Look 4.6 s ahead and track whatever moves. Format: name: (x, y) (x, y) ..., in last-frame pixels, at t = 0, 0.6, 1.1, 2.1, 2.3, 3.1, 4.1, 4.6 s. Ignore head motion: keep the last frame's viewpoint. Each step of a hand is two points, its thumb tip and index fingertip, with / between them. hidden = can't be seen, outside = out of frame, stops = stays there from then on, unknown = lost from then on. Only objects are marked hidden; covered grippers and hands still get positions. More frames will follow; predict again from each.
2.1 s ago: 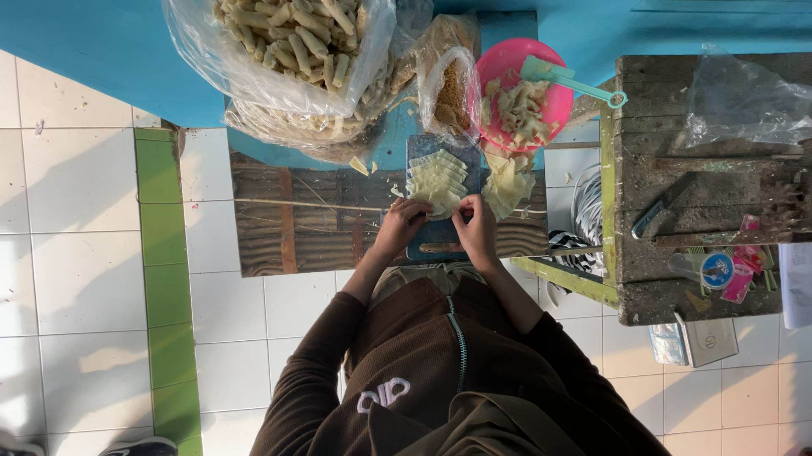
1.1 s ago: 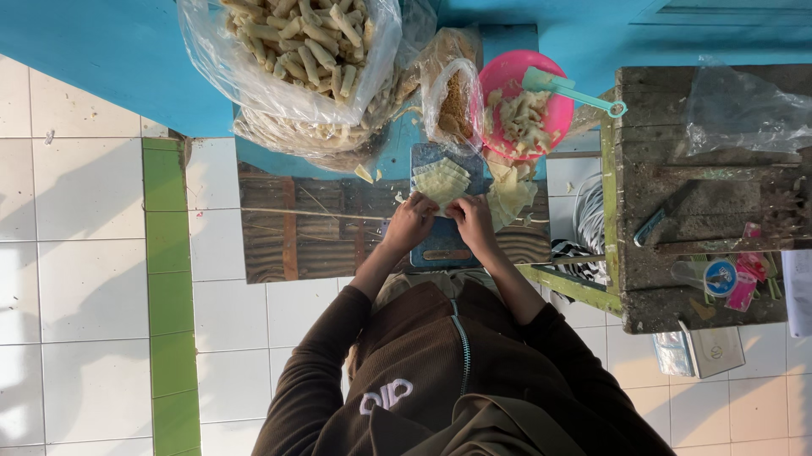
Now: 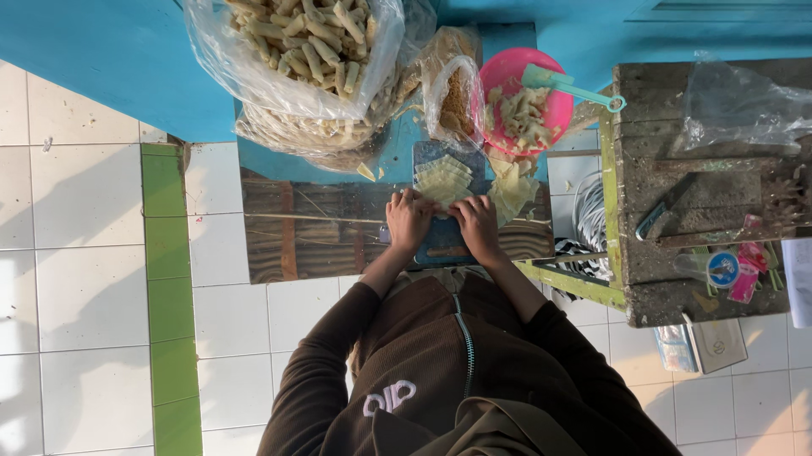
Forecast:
small filling spoon: hidden hidden hidden hidden (467, 124) (462, 133) (462, 208) (470, 150)
left hand: (433, 208)/(434, 203) (438, 209)/(437, 205) (438, 194)/(432, 191) (438, 205)/(435, 201) (441, 207)/(434, 196) (434, 208)/(428, 197) (434, 210)/(426, 190) (430, 210)/(422, 190)
right hand: (449, 211)/(453, 207) (451, 212)/(450, 205) (456, 208)/(451, 200) (456, 80)/(460, 80) (472, 143)/(474, 131) (467, 143)/(470, 136) (474, 220)/(474, 211) (480, 161)/(481, 155)

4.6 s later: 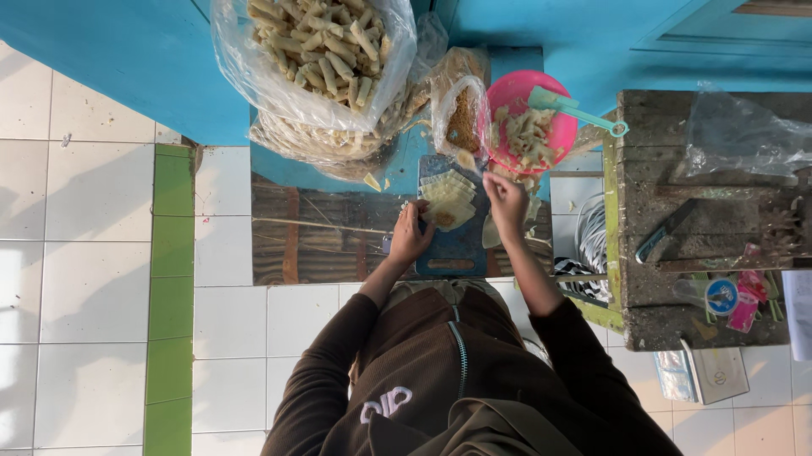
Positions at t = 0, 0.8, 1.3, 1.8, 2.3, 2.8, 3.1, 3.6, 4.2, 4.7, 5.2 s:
small filling spoon: (475, 166) hidden hidden hidden hidden hidden hidden hidden (470, 142) (463, 149) (460, 188)
pale spring roll wrapper: (445, 214) (446, 216) (443, 214) (442, 216) (445, 215) (448, 204) (452, 196) hidden hidden hidden hidden
left hand: (432, 222)/(426, 202) (434, 229)/(435, 221) (437, 214)/(436, 211) (437, 223)/(437, 213) (436, 216)/(436, 211) (438, 201)/(433, 198) (435, 211)/(425, 200) (434, 207)/(433, 199) (433, 208)/(426, 201) (428, 208)/(421, 201) (437, 214)/(419, 191)
right hand: (484, 177)/(486, 171) (458, 221)/(467, 214) (449, 217)/(450, 211) (451, 221)/(452, 215) (450, 218)/(452, 213) (452, 213)/(451, 207) (462, 201)/(462, 194) (453, 79)/(452, 65) (474, 156)/(475, 146) (463, 156)/(465, 150) (468, 199)/(467, 192)

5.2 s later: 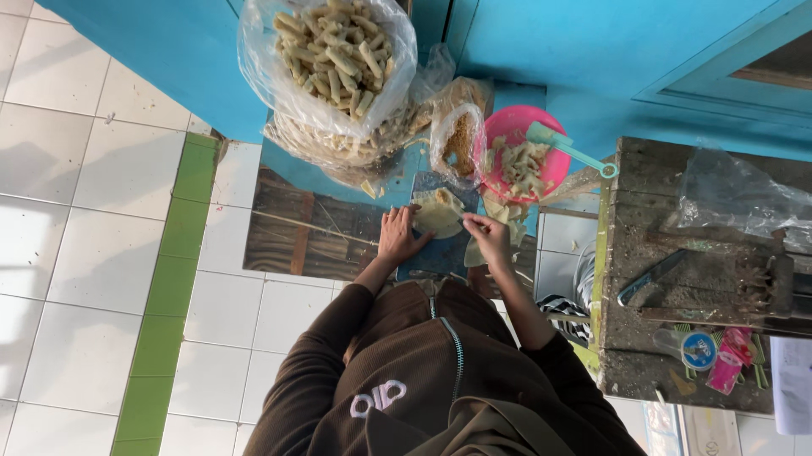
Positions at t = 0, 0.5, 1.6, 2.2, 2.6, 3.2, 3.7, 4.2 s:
small filling spoon: (454, 209) (448, 228) (468, 180) (468, 180) (468, 180) (468, 180) (468, 180) hidden
left hand: (432, 233)/(418, 208) (428, 228)/(419, 204) (425, 242)/(431, 219) (434, 240)/(437, 235) (432, 242)/(440, 239) (432, 244)/(440, 240) (437, 236)/(436, 231) (431, 242)/(435, 236)
right hand: (465, 222)/(465, 215) (462, 238)/(461, 229) (457, 238)/(475, 233) (461, 231)/(474, 220) (457, 236)/(464, 223) (449, 240)/(456, 226) (441, 236)/(449, 219) (448, 245)/(449, 237)

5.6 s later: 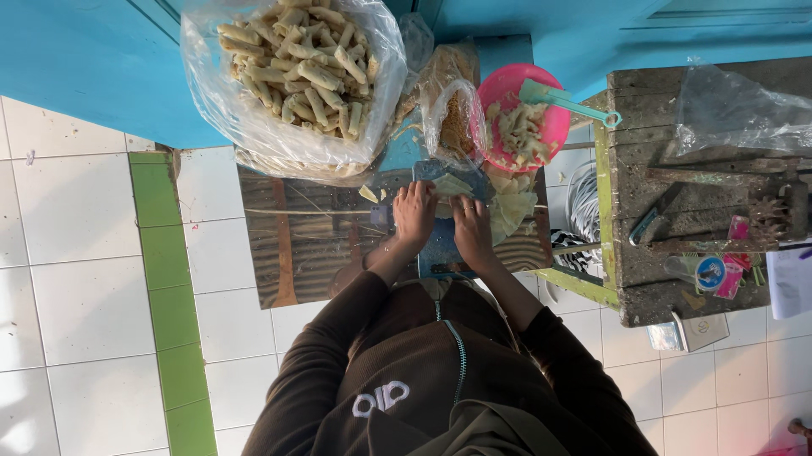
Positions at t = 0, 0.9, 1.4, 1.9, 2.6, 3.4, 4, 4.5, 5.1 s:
small filling spoon: hidden hidden (460, 147) (449, 150) (461, 188) (466, 195) hidden hidden hidden
pale spring roll wrapper: (444, 198) (376, 32) hidden hidden hidden hidden hidden hidden hidden
left hand: (438, 196)/(431, 187) (441, 198)/(434, 187) (432, 204)/(427, 198) (426, 205)/(422, 197) (428, 208)/(420, 191) (428, 210)/(424, 189) (431, 210)/(434, 201) (429, 212)/(429, 205) (433, 206)/(433, 202)
right hand: (461, 218)/(452, 195) (433, 93)/(446, 68) (464, 169)/(468, 157) (452, 162)/(456, 154) (470, 204)/(470, 195) (478, 203)/(481, 195) (463, 213)/(467, 205) (455, 206)/(452, 210) (442, 210)/(449, 208)

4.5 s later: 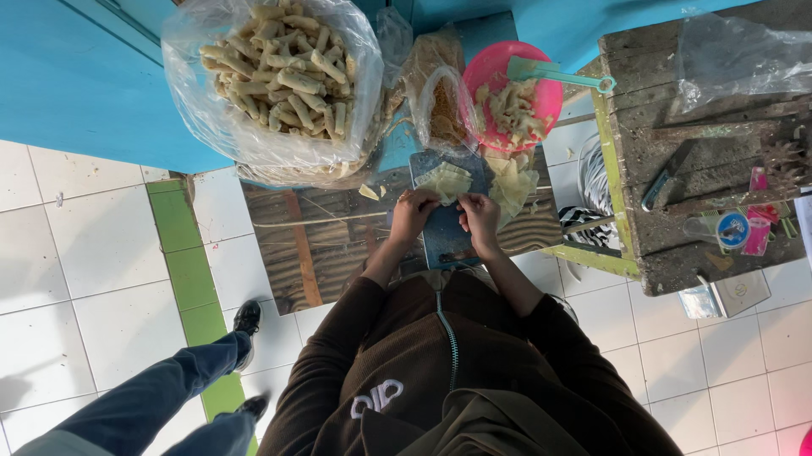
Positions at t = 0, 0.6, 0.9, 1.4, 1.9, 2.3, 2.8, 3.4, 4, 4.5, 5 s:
pale spring roll wrapper: (445, 193) (443, 190) (446, 188) (439, 192) (444, 190) (444, 185) (446, 180) (467, 168) hidden hidden hidden
left hand: (436, 203)/(435, 197) (439, 197)/(439, 193) (439, 187)/(437, 184) (434, 194)/(439, 189) (438, 186)/(434, 182) (433, 184)/(430, 180) (438, 180)/(437, 175) (440, 182)/(428, 177) (439, 183)/(433, 178) stops
right hand: (462, 195)/(460, 199) (449, 200)/(455, 197) (453, 191)/(455, 190) (450, 197)/(449, 189) (449, 188)/(454, 183) (446, 183)/(450, 180) (454, 181)/(454, 176) (475, 157)/(474, 148) (457, 111)/(463, 110) (464, 141)/(465, 131) (457, 138)/(455, 134)

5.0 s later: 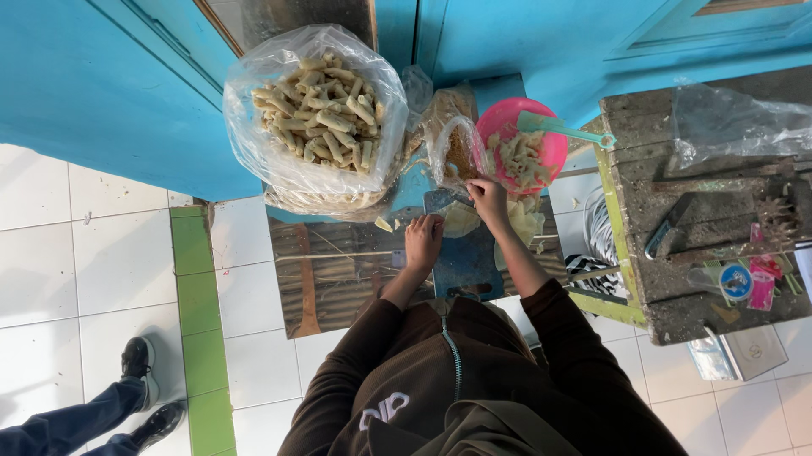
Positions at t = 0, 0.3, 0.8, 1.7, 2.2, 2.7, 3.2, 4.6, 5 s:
small filling spoon: (459, 179) (470, 183) (472, 227) hidden hidden hidden hidden hidden hidden
pale spring roll wrapper: (459, 223) (459, 223) (456, 222) (457, 222) (453, 220) (452, 216) (450, 221) (454, 203) (474, 164)
right hand: (466, 180)/(464, 176) (482, 192)/(477, 188) (487, 237)/(484, 229) (465, 228)/(477, 223) (459, 226)/(467, 214) (454, 222)/(459, 213) (457, 226)/(458, 220) (468, 218)/(463, 199) (489, 176)/(495, 167)

